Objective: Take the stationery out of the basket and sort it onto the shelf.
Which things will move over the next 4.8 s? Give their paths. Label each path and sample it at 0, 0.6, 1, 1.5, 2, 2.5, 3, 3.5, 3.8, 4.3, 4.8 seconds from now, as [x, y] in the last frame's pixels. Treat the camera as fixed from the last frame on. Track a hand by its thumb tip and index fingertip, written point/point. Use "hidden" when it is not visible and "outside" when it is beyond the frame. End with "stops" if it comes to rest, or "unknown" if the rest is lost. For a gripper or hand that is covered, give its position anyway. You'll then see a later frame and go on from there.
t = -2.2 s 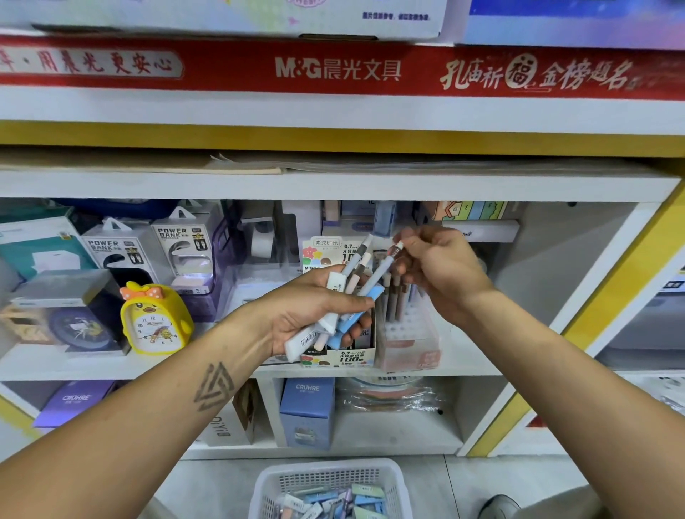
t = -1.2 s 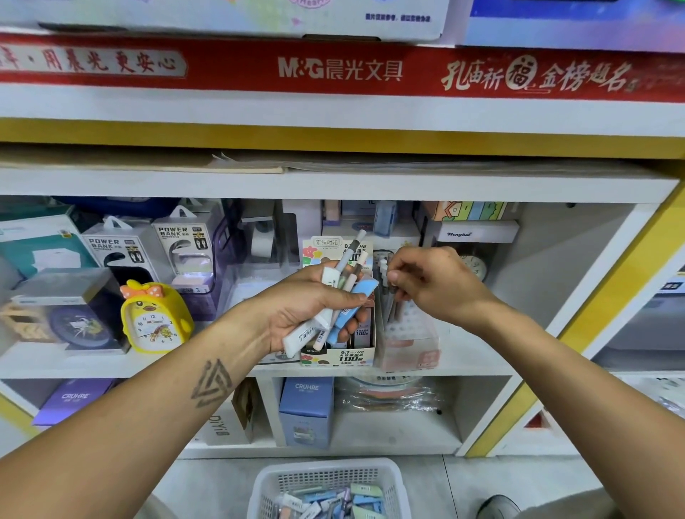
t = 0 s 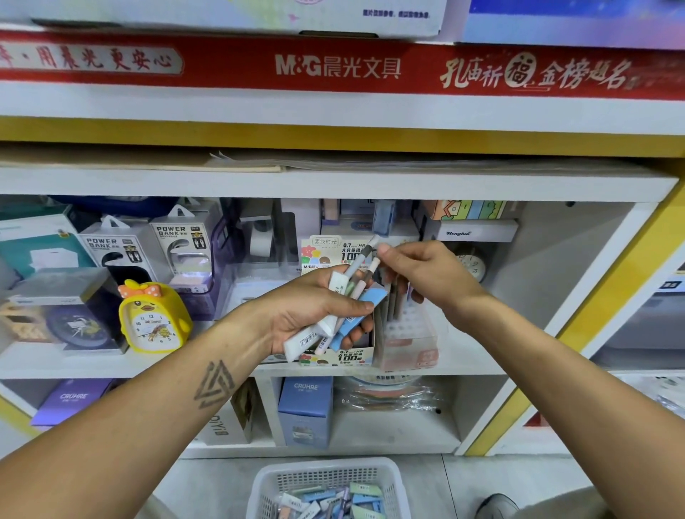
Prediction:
gray and white mechanical pencil: [354, 266] [415, 283] [406, 295] hidden hidden hidden hidden hidden hidden hidden hidden
white mechanical pencil: [359, 288] [343, 266] [347, 269] [364, 274] [402, 265] [408, 284] [400, 300] [396, 304] [391, 304] [390, 309] [389, 310]
blue pencil lead case: [360, 310] [352, 306] [357, 305] [369, 316] [346, 320] [340, 299] [345, 301] stops
white pencil lead case: [335, 297] [330, 293] [333, 295] [343, 301] [327, 299] [319, 288] stops
white pencil lead case: [304, 340] [307, 333] [310, 335] [309, 344] [291, 340] [295, 328] [298, 330] stops
green pencil lead case: hidden [345, 284] [350, 285] [360, 298] [343, 299] [332, 281] [336, 283] stops
left hand: [371, 313]/[377, 298] [367, 306]/[364, 285] [369, 307]/[370, 288] [378, 323]/[383, 300] [355, 322]/[362, 299] [352, 300]/[352, 280] [355, 303]/[355, 283] stops
right hand: [376, 254]/[380, 278] [419, 255]/[416, 262] [416, 269]/[417, 281] [403, 250]/[407, 263] [435, 229]/[432, 228] [430, 234]/[432, 235] [406, 270]/[408, 272] [399, 277]/[399, 278] [396, 277]/[398, 276] [389, 299]/[390, 298] [410, 333]/[412, 341]

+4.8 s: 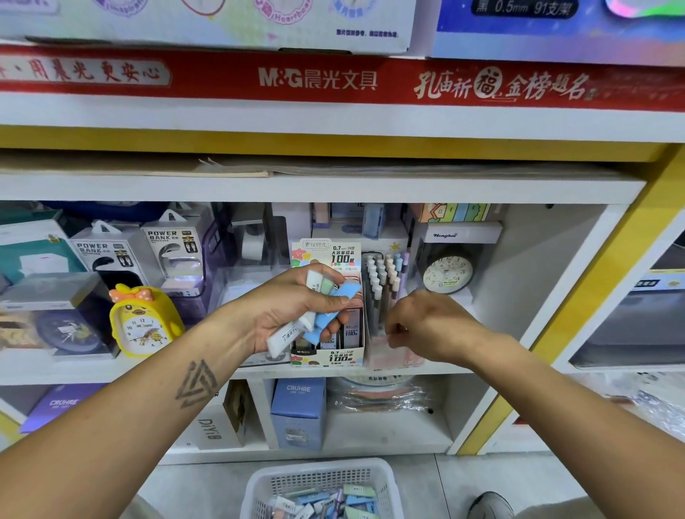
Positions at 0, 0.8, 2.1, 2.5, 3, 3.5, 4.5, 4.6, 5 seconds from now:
blue pencil lead case: [334, 305] [338, 292] [225, 296] [243, 332] [249, 340] stops
white pencil lead case: [311, 293] [303, 291] [131, 293] [170, 300] [188, 304] [209, 281] [232, 274] [233, 282] [232, 302]
white pencil lead case: [287, 335] [279, 333] [126, 319] [144, 337] [150, 342] [161, 333] [143, 322] [141, 323] [147, 324]
green pencil lead case: [325, 288] hidden hidden hidden [171, 317] [181, 305] [156, 295] stops
blue pencil lead case: hidden [310, 327] [163, 287] [161, 334] [178, 321] [189, 307] [168, 293] stops
left hand: [346, 308]/[345, 286] [333, 278]/[335, 283] [162, 273]/[168, 283] [198, 279]/[185, 287] [209, 279]/[194, 285] [215, 275]/[214, 275] [182, 267]/[184, 278] [181, 268]/[181, 280] [184, 267]/[187, 279]
right hand: [399, 333]/[401, 341] [362, 275]/[355, 271] [238, 280]/[228, 274] [248, 318]/[241, 320] [247, 316]/[231, 316] [241, 293]/[226, 285] [252, 256]/[248, 253] [248, 266]/[246, 264] [246, 289]/[246, 289]

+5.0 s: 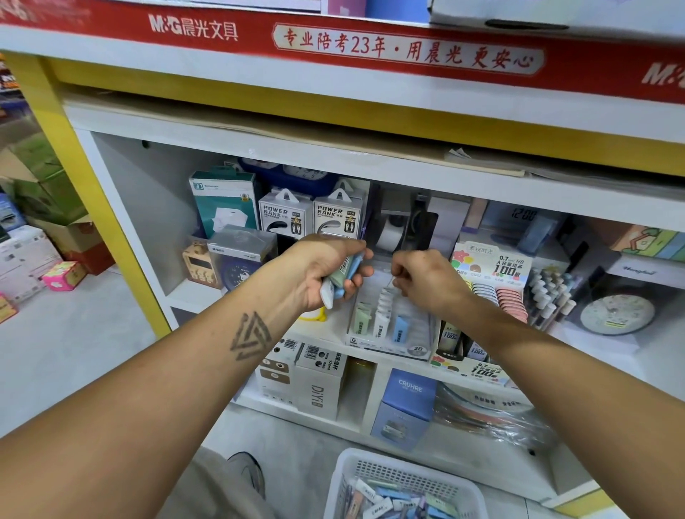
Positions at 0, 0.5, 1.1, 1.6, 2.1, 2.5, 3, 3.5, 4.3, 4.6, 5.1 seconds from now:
white pencil lead case: [327, 292] [328, 292] [331, 285] [363, 304] [396, 286] [395, 292] [404, 273] [388, 281] stops
green pencil lead case: [340, 272] [342, 270] [343, 261] [378, 275] [359, 261] [344, 250] [339, 263] [352, 272] [363, 259] [368, 268] [368, 286]
blue pencil lead case: [351, 270] [353, 268] [354, 256] [384, 285] [370, 275] [359, 267] [345, 258] [342, 275] [352, 268] [352, 269] [334, 265]
left hand: [366, 248]/[370, 259] [366, 245]/[371, 258] [353, 227]/[367, 244] [395, 231]/[409, 261] [353, 218]/[373, 239] [322, 200]/[340, 217] [345, 234]/[358, 245] [350, 264]/[354, 249] [365, 262]/[359, 246] [373, 264]/[364, 252] [347, 248]/[349, 246]
right hand: [398, 279]/[399, 279] [394, 276]/[397, 277] [370, 255]/[371, 257] [388, 266]/[394, 249] [374, 272]/[392, 275] [393, 302]/[380, 264] [408, 249]/[414, 246] [396, 267]/[397, 265] [400, 272]/[387, 267] [359, 243]/[358, 241] [376, 277]/[372, 272]

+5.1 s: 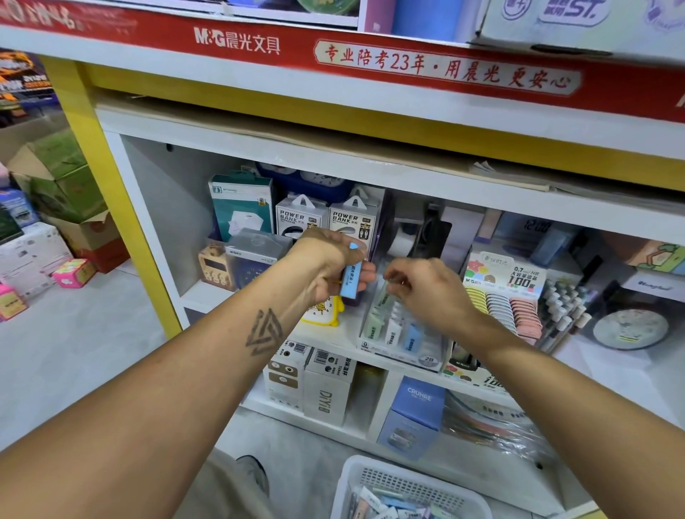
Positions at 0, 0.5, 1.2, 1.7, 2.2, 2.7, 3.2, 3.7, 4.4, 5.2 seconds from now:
green pencil lead case: [383, 293] [378, 303] [378, 312] hidden hidden hidden hidden hidden hidden hidden
blue pencil lead case: [351, 272] [352, 272] [370, 278] [426, 305] [418, 323] stops
left hand: [364, 255]/[366, 253] [351, 261]/[358, 257] [379, 273]/[379, 261] [393, 304]/[412, 284] [389, 336]/[399, 290] [377, 342]/[400, 293] [441, 393]/[456, 384] outside outside outside
right hand: [390, 285]/[386, 279] [386, 295]/[379, 291] [392, 255]/[385, 251] [441, 291]/[428, 284] [428, 315]/[422, 314] [443, 311]/[423, 299] [465, 443]/[446, 446] outside outside outside

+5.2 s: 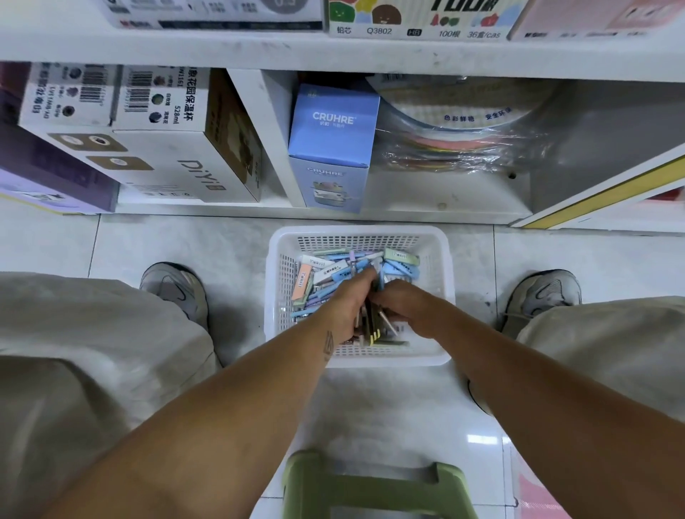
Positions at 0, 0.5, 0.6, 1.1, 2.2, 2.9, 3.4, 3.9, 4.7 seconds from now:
green pencil lead case: hidden [381, 275] [383, 276] [434, 263] hidden outside outside outside outside
yellow-capped lead box: hidden [365, 311] [362, 311] [365, 276] hidden outside outside hidden hidden
yellow-capped lead box: hidden [359, 316] [357, 317] [353, 288] hidden outside outside outside hidden
yellow-capped lead box: hidden [354, 322] [351, 322] [342, 302] hidden outside outside outside outside
purple mechanical pencil: [353, 268] [349, 268] [352, 267] [378, 228] hidden hidden hidden hidden hidden
left hand: [380, 280]/[384, 294] [386, 297]/[373, 297] [384, 300]/[371, 299] [395, 286]/[383, 267] unknown
right hand: [372, 302]/[367, 303] [381, 307]/[373, 298] [384, 303]/[375, 298] [430, 271]/[421, 269] unknown

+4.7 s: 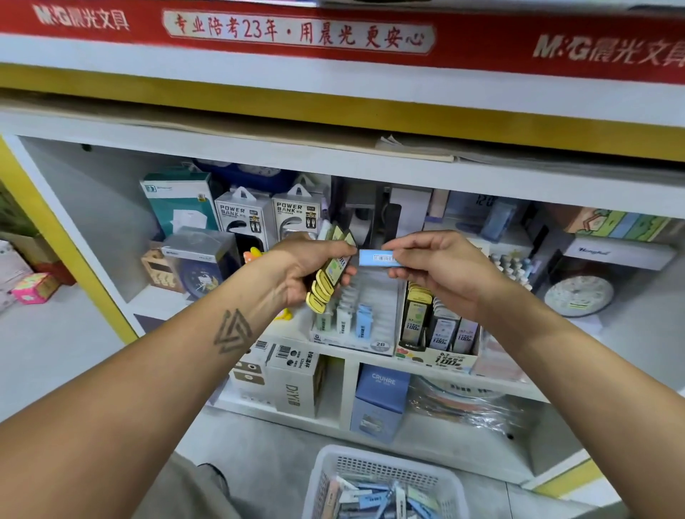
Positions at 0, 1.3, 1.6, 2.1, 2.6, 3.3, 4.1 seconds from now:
blue pencil lead case: [380, 258] [367, 301] [365, 308] [365, 308] [365, 308] hidden hidden
yellow-capped lead box: [334, 268] [317, 272] [317, 272] [346, 269] [411, 276] [426, 299] [420, 325]
yellow-capped lead box: [326, 280] [311, 286] [311, 286] [330, 289] [361, 271] [374, 279] [402, 281]
yellow-capped lead box: [318, 295] [303, 299] [303, 299] [321, 303] [345, 299] [360, 308] [367, 310]
purple mechanical pencil: hidden hidden hidden [343, 223] [378, 212] [385, 222] [394, 233]
left hand: [355, 253]/[354, 261] [344, 258]/[336, 264] [346, 256]/[341, 264] [369, 243]/[373, 266] [407, 260]/[400, 269] [399, 253]/[398, 270] [414, 257]/[420, 281]
right hand: [394, 262]/[385, 254] [378, 294]/[369, 290] [385, 296]/[364, 297] [366, 262]/[364, 256] [413, 292]/[409, 276] [427, 291]/[427, 277] [423, 271]/[429, 257]

